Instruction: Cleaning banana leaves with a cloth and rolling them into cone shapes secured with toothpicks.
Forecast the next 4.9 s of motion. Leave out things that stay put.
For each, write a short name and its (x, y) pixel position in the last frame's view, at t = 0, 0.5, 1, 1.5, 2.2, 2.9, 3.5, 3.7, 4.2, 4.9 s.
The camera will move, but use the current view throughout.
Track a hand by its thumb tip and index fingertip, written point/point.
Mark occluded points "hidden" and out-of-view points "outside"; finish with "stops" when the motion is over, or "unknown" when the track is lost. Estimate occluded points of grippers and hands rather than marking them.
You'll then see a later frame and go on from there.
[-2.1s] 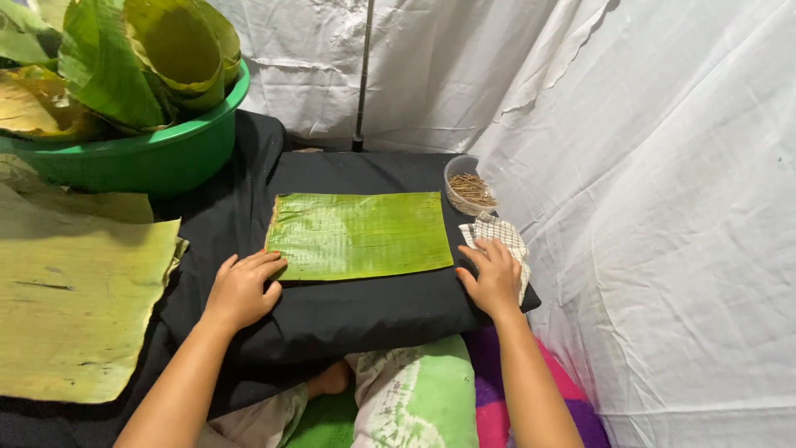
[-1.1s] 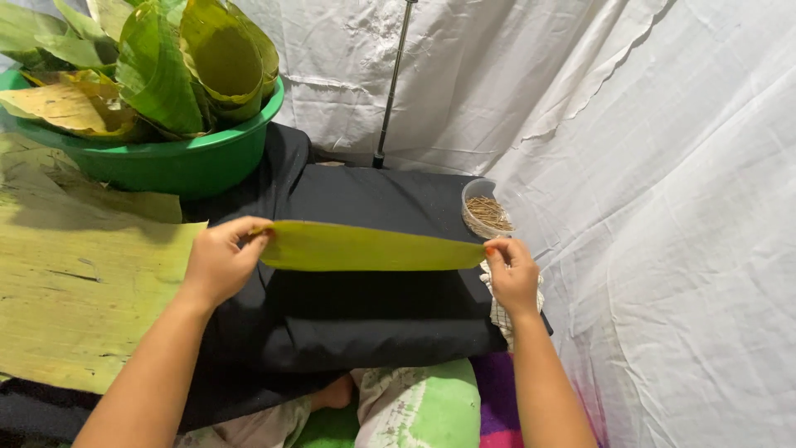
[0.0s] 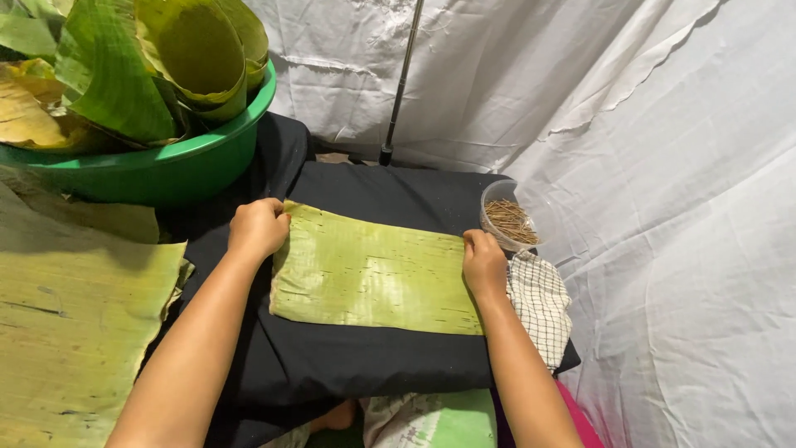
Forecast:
small glossy green banana leaf: (376, 274) (374, 274) (374, 275) (383, 267) (396, 264) (402, 248) (412, 255) (416, 256) (415, 251) (414, 242)
left hand: (282, 221)/(282, 212) (293, 238)/(274, 201) (284, 306)/(268, 269) (327, 276)/(302, 250) (360, 268)/(326, 213) (390, 257)/(389, 231) (389, 267)/(392, 238) (396, 270)/(399, 241) (421, 314)/(424, 302) (391, 282)/(398, 271)
right hand: (468, 244)/(464, 238) (468, 245)/(461, 244) (460, 254)/(450, 256) (459, 258)/(447, 255) (456, 258)/(445, 255) (458, 256)/(446, 252) (458, 206)/(424, 218) (458, 209)/(418, 232) (430, 232)/(420, 233) (431, 244)/(423, 233)

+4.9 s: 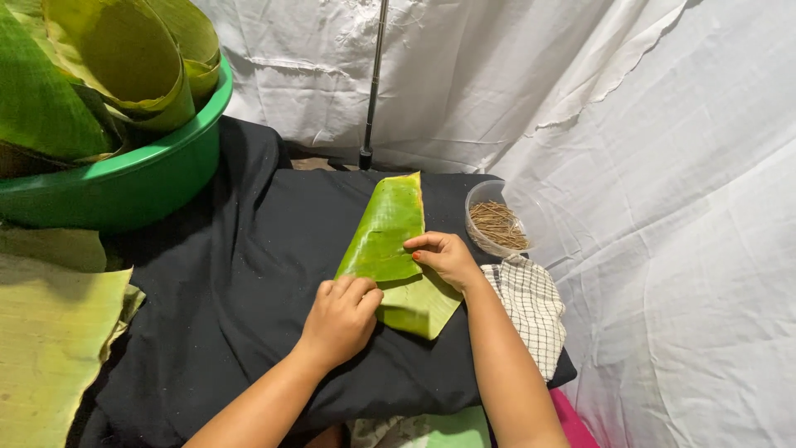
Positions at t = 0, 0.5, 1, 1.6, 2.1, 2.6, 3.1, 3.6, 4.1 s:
small glossy green banana leaf: (396, 258) (398, 252) (388, 243) (374, 242) (371, 228) (403, 255) (413, 264) (405, 276) (400, 257)
left hand: (370, 304)/(377, 293) (368, 307)/(380, 297) (333, 262)/(347, 265) (329, 262)/(299, 235) (387, 295)/(397, 241) (390, 292)/(384, 234) (401, 310)/(399, 248) (391, 295)/(406, 286) (391, 312)/(398, 260)
right hand: (415, 258)/(407, 246) (423, 260)/(409, 252) (461, 225)/(423, 240) (412, 257)/(415, 254) (414, 246)/(416, 253) (410, 277)/(432, 279) (413, 297)/(442, 292) (436, 295)/(452, 277) (434, 231)/(449, 221)

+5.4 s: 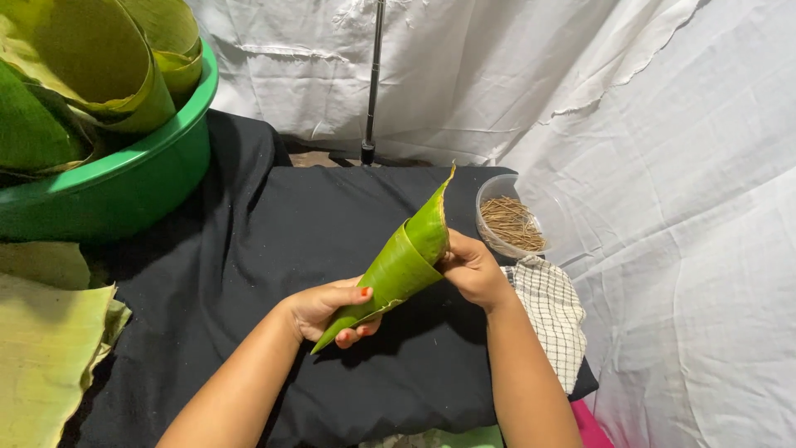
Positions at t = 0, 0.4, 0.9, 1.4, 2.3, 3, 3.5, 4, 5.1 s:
small glossy green banana leaf: (400, 265) (401, 262) (406, 249) (407, 235) (373, 191) (358, 266) (364, 267) (360, 276) (404, 228)
left hand: (369, 292)/(392, 281) (371, 313)/(378, 271) (373, 274)/(381, 259) (369, 262)/(381, 249) (368, 253)/(378, 231) (350, 297)/(323, 292) (357, 278)/(365, 262) (352, 260)/(357, 257) (412, 233)/(402, 230)
right hand: (434, 265)/(426, 252) (439, 264)/(430, 244) (426, 265)/(435, 206) (426, 255)/(431, 226) (385, 277)/(380, 247) (422, 306)/(399, 287) (416, 279)/(405, 239) (398, 247)/(390, 250) (447, 233)/(441, 221)

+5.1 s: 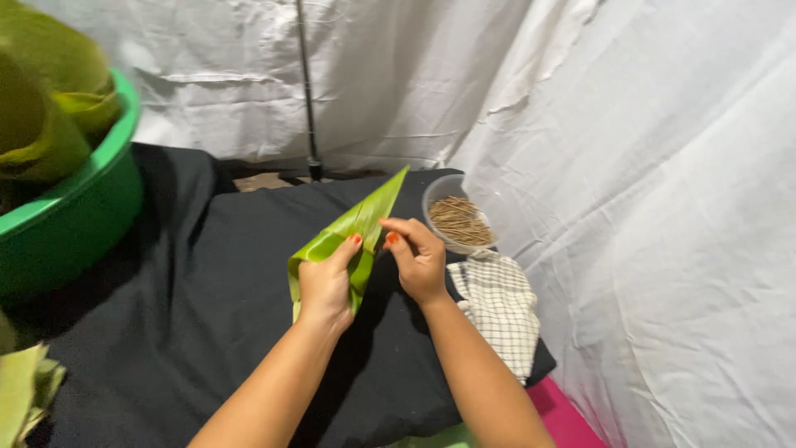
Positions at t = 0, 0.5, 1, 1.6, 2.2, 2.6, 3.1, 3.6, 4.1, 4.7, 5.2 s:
small glossy green banana leaf: (348, 234) (395, 243) (385, 244) (384, 241) (372, 237) (363, 235) (360, 237) (355, 235) (361, 231) (372, 225) (377, 224)
toothpick: hidden hidden hidden hidden (408, 222) (398, 228) (392, 229) (386, 228) (392, 226) (397, 225) (400, 226)
left hand: (357, 238)/(349, 236) (411, 243)/(400, 243) (405, 243)/(394, 243) (403, 245)/(395, 244) (390, 239)/(382, 239) (382, 235)/(373, 235) (381, 233)/(373, 234) (372, 232)/(365, 232) (380, 229)/(371, 229) stops
right hand: (389, 234)/(381, 223) (532, 214)/(534, 199) (458, 236)/(454, 234) (449, 234)/(450, 236) (432, 226)/(417, 224) (416, 232)/(405, 229) (406, 235)/(397, 230) (398, 234)/(390, 231) (412, 230)/(400, 229) (412, 228)/(400, 225) (416, 224)/(405, 225)

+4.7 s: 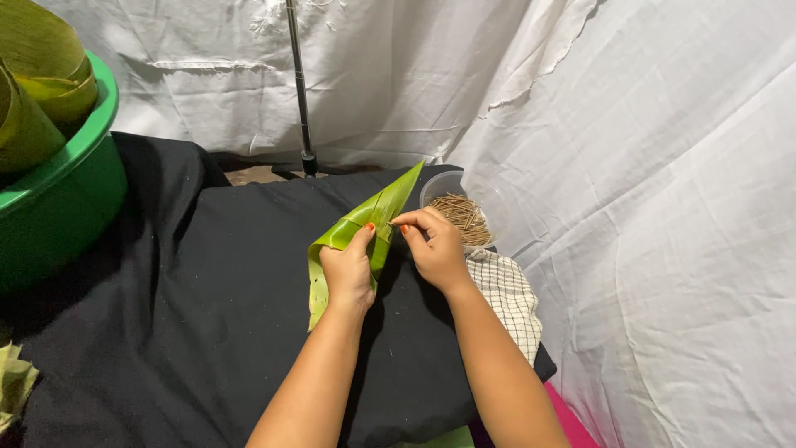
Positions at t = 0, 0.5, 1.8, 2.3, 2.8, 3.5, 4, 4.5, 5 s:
small glossy green banana leaf: (364, 224) (370, 223) (373, 220) (407, 232) (411, 241) (362, 194) (417, 179) (387, 227) (110, 157)
toothpick: (391, 224) (393, 225) (398, 223) (426, 241) (434, 241) hidden hidden (353, 246) hidden
left hand: (372, 226)/(360, 224) (376, 228)/(365, 223) (388, 230)/(375, 219) (413, 248)/(407, 231) (392, 243)/(387, 234) (382, 224)/(393, 210) (427, 248)/(383, 196) (338, 268)/(344, 251) outside
right hand: (406, 227)/(394, 224) (410, 223)/(399, 224) (407, 223)/(408, 220) (438, 212)/(435, 191) (460, 205)/(457, 203) (380, 259)/(388, 253) (452, 224)/(446, 177) (444, 182)/(400, 178) (240, 123)/(194, 104)

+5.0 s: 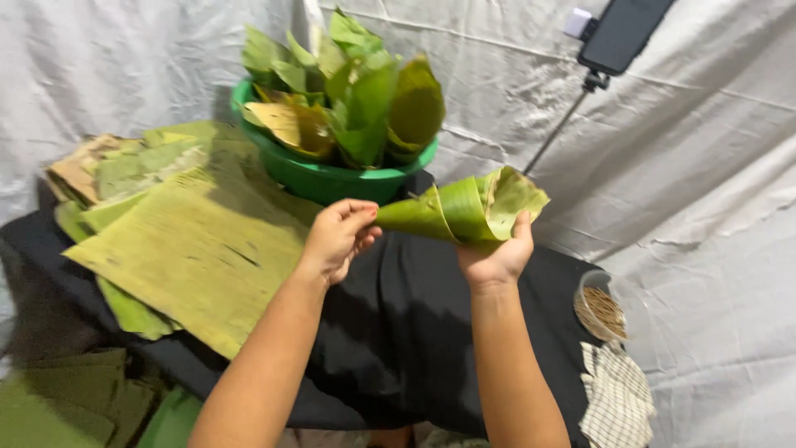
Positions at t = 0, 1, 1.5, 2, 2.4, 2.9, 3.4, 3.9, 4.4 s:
small glossy green banana leaf: (466, 209) (305, 133) (377, 156) stops
green plastic basin of leaf cones: (333, 143) (333, 143) (333, 143) (341, 177) (342, 178) (335, 173) (336, 173) (330, 177) (330, 177)
large yellowish banana leaf sheet: (205, 255) (205, 255) (205, 255) (205, 255) (205, 255) (205, 255) (205, 255) (245, 294) (232, 283)
left hand: (372, 213)/(373, 208) (275, 154)/(282, 139) (229, 148)/(217, 137) (267, 180)/(266, 180) (331, 209)/(331, 215) (344, 207)/(346, 215) (336, 213)/(333, 211) (171, 265)/(160, 255) (102, 322)/(90, 308)
right hand: (527, 212)/(498, 191) (330, 111)/(335, 91) (351, 195)/(359, 178) (416, 188)/(433, 177) (436, 189)/(445, 177) (426, 189)/(425, 184) (421, 195)/(421, 191) (351, 287)/(344, 263) (311, 377)/(307, 358)

